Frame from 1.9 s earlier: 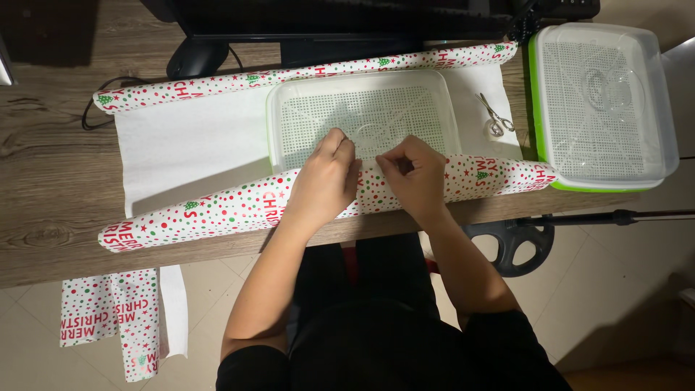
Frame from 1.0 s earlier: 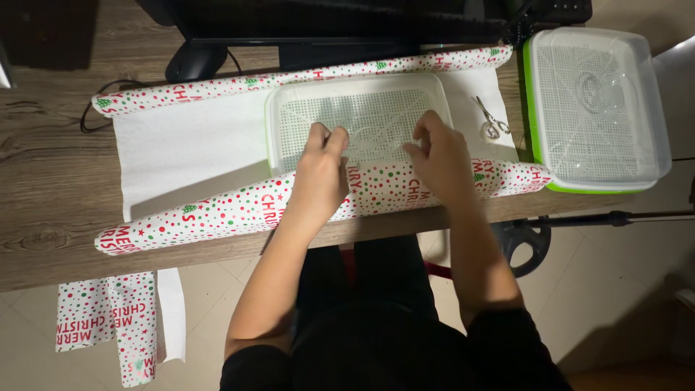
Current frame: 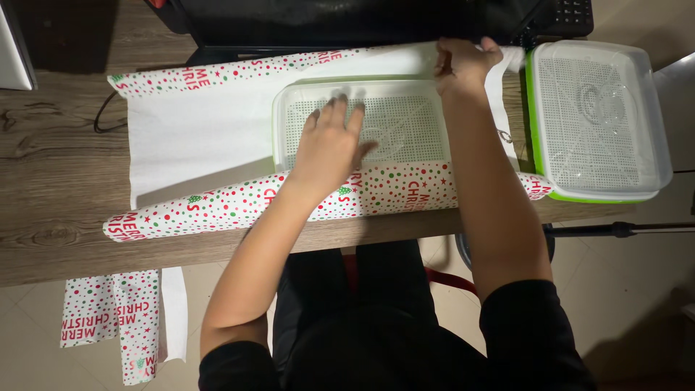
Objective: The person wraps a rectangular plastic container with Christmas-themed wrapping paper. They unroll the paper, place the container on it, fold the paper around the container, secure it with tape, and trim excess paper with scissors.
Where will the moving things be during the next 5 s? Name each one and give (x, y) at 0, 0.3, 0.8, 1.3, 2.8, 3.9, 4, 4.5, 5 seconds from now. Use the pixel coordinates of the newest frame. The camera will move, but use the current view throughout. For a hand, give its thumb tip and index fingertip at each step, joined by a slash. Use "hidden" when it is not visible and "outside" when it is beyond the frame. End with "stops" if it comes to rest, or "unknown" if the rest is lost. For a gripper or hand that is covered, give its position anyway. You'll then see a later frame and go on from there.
Christmas wrapping paper sheet: (319, 143) (320, 141) (314, 144) (312, 150) (321, 162) (321, 160) (324, 160) (326, 157) (328, 155)
small metal scissors: (505, 136) (505, 136) (505, 136) (505, 136) hidden (452, 80) (450, 85) (432, 93) (440, 98)
small roll of tape: (493, 137) (493, 137) (493, 137) (493, 137) hidden (430, 109) (406, 111) (388, 118) (384, 117)
left hand: (376, 144)/(361, 101) (345, 82)/(351, 56) (323, 65)/(325, 61) (304, 62)/(323, 57) (369, 146)/(352, 111) (375, 129)/(366, 111) (382, 131)/(367, 111) (378, 131)/(370, 116) (373, 127)/(366, 103)
right hand: (445, 46)/(483, 40) (439, 55)/(441, 38) (406, 73)/(410, 71) (402, 75)/(409, 75) (470, 121)/(473, 110) (432, 129)/(433, 106) (411, 113)/(415, 96) (383, 128)/(396, 106) (394, 124)/(400, 109)

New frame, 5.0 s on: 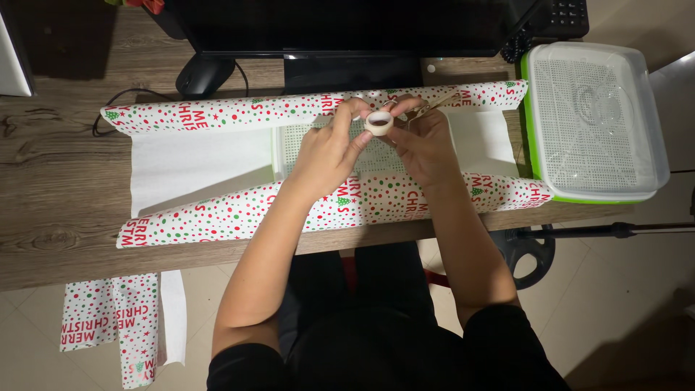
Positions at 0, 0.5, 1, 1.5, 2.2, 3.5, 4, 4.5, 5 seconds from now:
small metal scissors: (430, 108) (429, 110) (438, 138) (445, 160) (447, 132) (415, 143) (407, 139) (402, 146) (394, 146)
small roll of tape: (379, 123) (374, 124) (389, 137) (435, 135) (429, 136) hidden hidden hidden hidden
left hand: (369, 132)/(361, 109) (363, 129)/(354, 118) (360, 132)/(357, 129) (344, 127)/(343, 120) (363, 132)/(350, 132) (356, 140)/(361, 139) (368, 145)/(362, 145) stops
right hand: (390, 130)/(395, 115) (382, 134)/(390, 122) (387, 149)/(394, 141) (428, 150)/(432, 130) (456, 126)/(433, 106) (432, 150)/(419, 141) (425, 160)/(416, 125) (411, 159)/(403, 140) (411, 167)/(406, 136)

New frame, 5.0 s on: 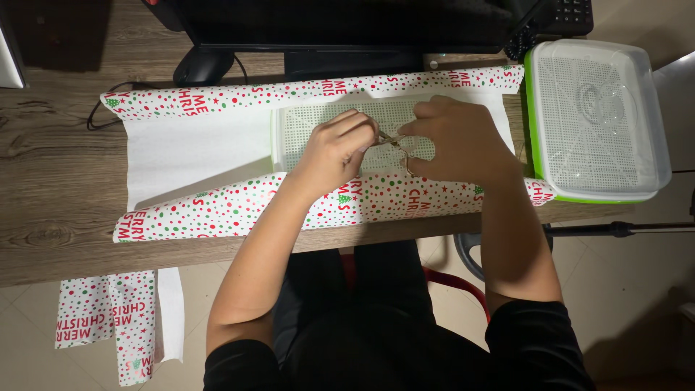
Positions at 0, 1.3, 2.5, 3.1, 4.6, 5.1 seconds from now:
small metal scissors: (395, 142) (399, 144) (387, 159) stops
short strip of tape: hidden hidden (378, 124) (398, 68) (362, 104) (362, 111)
left hand: (366, 142)/(362, 143) (359, 138)/(359, 138) (380, 134)/(370, 137) (363, 108)/(356, 67) (354, 108)/(343, 90) (355, 117)/(348, 112)
right hand: (413, 164)/(407, 133) (410, 156)/(398, 141) (378, 140)/(382, 131) (401, 88)/(404, 81) (373, 114)/(374, 114) (370, 119)/(369, 114)

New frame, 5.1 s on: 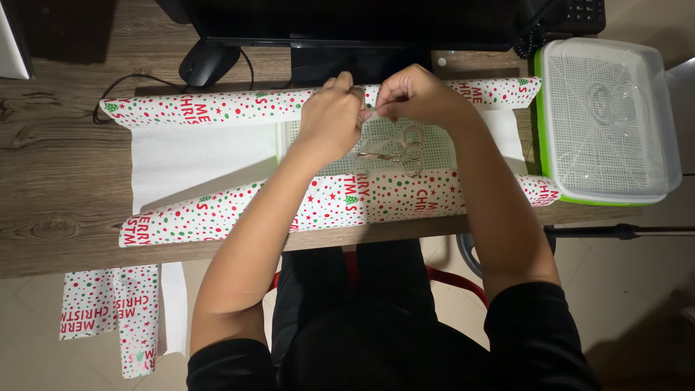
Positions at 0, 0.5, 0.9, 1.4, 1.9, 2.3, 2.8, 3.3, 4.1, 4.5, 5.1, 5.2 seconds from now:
Christmas wrapping paper sheet: (328, 159) (328, 159) (328, 160) (326, 160) (328, 160) (326, 161) (326, 164) (329, 161) (321, 159) (315, 161) (302, 157) (302, 155)
green and white plastic container: (369, 143) (369, 143) (369, 143) (369, 143) (369, 143) (369, 143) (369, 143) (372, 146) (360, 145) (354, 147) (346, 142) (345, 138)
small metal scissors: (394, 157) (394, 157) (394, 157) (394, 157) (393, 156) (401, 154) (493, 129) (580, 116) (607, 109) stops
small roll of tape: (413, 137) (413, 137) (413, 137) (413, 137) (413, 137) (419, 143) hidden hidden hidden (609, 129) stops
left hand: (363, 117)/(356, 111) (355, 131)/(356, 119) (352, 132)/(352, 118) (357, 123)/(346, 90) (374, 167)/(373, 124) (373, 173)/(369, 132) (373, 172)/(369, 131) (432, 203)/(431, 158) (419, 210)/(424, 166) (415, 208)/(411, 172) (349, 193)/(331, 163) (342, 191)/(323, 162)
right hand: (379, 118)/(377, 114) (374, 116)/(387, 94) (375, 119)/(389, 99) (388, 124)/(409, 99) (401, 171)/(399, 149) (416, 159)/(416, 139) (480, 124)/(482, 120) (585, 133)/(594, 129) (617, 124)/(623, 118) (468, 185)/(462, 169) (477, 166)/(487, 159) (477, 159)/(490, 152)

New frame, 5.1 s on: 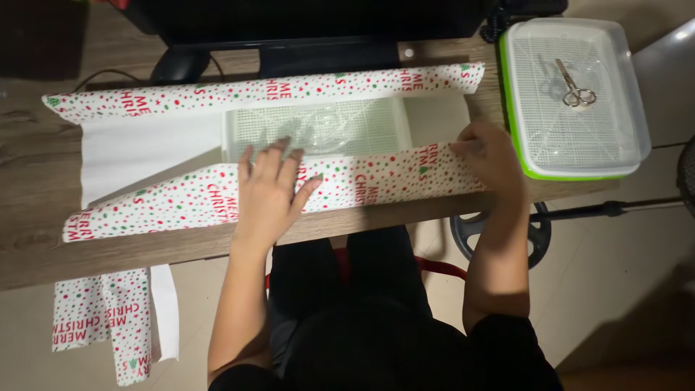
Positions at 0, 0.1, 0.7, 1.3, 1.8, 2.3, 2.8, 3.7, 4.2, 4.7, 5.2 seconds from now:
Christmas wrapping paper sheet: (277, 150) (276, 148) (285, 146) (271, 150) (285, 149) (297, 144) (293, 146) (289, 138) stops
small metal scissors: (573, 87) (573, 87) (573, 87) (573, 87) (573, 87) (569, 74) (456, 91) (413, 116) (300, 181) (257, 208) (251, 226)
small roll of tape: (574, 102) (574, 102) (574, 102) (574, 102) (574, 102) hidden hidden (339, 80) (49, 200) (25, 212) (1, 224)
left hand: (322, 181)/(302, 153) (315, 179)/(295, 152) (273, 171)/(249, 141) (258, 174)/(247, 152) (338, 205)/(351, 148) (343, 199)/(360, 146) (373, 177)/(368, 130) (340, 116)/(341, 87) (92, 198)/(73, 190) (41, 193)/(28, 175) (216, 218)/(221, 190)
right hand: (453, 148)/(463, 141) (452, 142)/(464, 133) (348, 161)/(347, 137) (330, 168)/(332, 141) (507, 98)/(512, 84) (575, 82)/(572, 71) (462, 99)/(460, 93) (419, 125)/(414, 103) (315, 186)/(307, 166) (277, 200)/(260, 194) (282, 225)/(260, 219)

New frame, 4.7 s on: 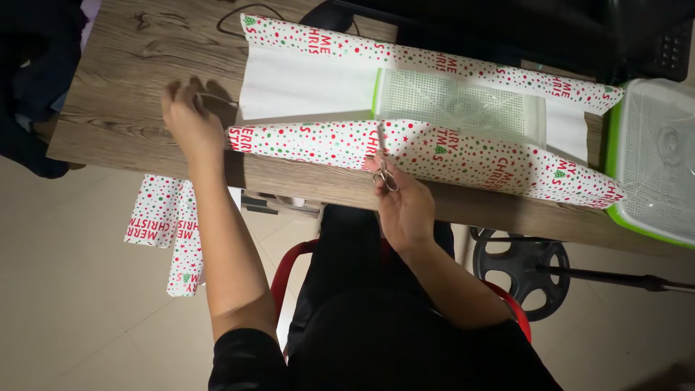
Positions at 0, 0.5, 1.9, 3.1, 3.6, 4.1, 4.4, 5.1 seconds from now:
small metal scissors: (384, 166) (360, 183) (353, 194) (347, 183) (347, 181) (349, 177) (352, 176) (349, 168)
small roll of tape: (224, 99) (200, 102) stops
left hand: (195, 96)/(193, 77) (333, 167)/(351, 143) (332, 152)/(298, 147) (338, 162)/(332, 165) (342, 165)/(337, 169) (335, 147)/(332, 154) (337, 152)/(334, 155) (337, 155)/(329, 150)
right hand: (397, 168)/(380, 158) (381, 193)/(362, 182) (360, 193)/(339, 206) (344, 186)/(335, 199) (343, 187)/(338, 196) (344, 186)/(341, 188) (350, 176)/(348, 192) (345, 169)/(344, 176)

